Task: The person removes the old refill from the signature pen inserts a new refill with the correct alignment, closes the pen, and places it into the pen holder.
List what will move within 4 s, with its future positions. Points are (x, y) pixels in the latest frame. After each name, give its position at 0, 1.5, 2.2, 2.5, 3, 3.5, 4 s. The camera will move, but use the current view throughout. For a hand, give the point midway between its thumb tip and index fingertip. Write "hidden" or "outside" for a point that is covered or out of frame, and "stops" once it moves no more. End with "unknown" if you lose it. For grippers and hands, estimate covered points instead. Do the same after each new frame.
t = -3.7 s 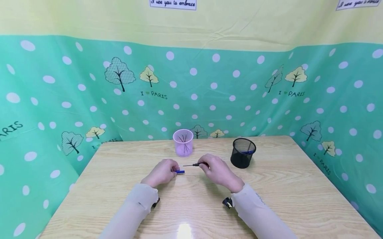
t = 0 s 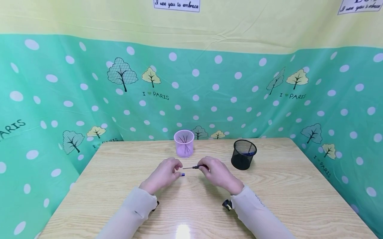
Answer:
left hand: (179, 172) (183, 171) (184, 173) stops

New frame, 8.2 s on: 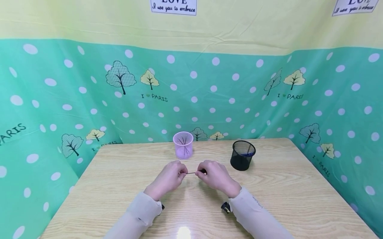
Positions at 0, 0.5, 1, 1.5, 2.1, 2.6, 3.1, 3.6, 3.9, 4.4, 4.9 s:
thin pen refill: (191, 173) (190, 173) (189, 173) (188, 173) (185, 170) (182, 168) (182, 167) (183, 168) stops
left hand: (183, 176) (181, 176) (180, 176) (177, 176) (174, 173) (172, 170) (173, 169) (173, 171) stops

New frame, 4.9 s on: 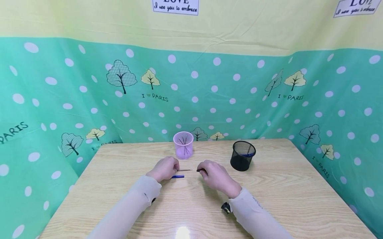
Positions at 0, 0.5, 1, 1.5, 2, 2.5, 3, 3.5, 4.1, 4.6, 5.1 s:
left hand: (173, 172) (173, 172) (172, 172) (172, 172) (173, 168) (173, 164) (176, 159) (180, 149) (184, 146) (187, 147) (189, 146)

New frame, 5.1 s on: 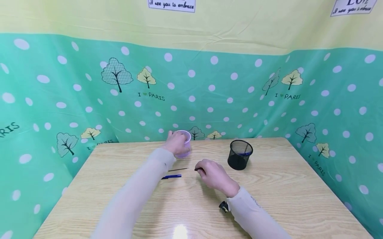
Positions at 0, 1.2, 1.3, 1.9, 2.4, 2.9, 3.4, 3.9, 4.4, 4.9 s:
left hand: (186, 145) (185, 147) (185, 148) (187, 148) (186, 143) (184, 138) (181, 133) (180, 132) (180, 130) (180, 128)

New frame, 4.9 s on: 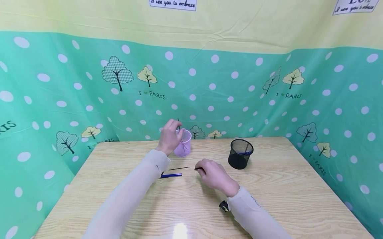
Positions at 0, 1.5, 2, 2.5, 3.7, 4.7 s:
thin pen refill: (179, 126) (182, 132) (182, 135) (182, 140) (180, 149) (181, 158)
left hand: (180, 127) (181, 134) (180, 136) (178, 141) (174, 150) (174, 160)

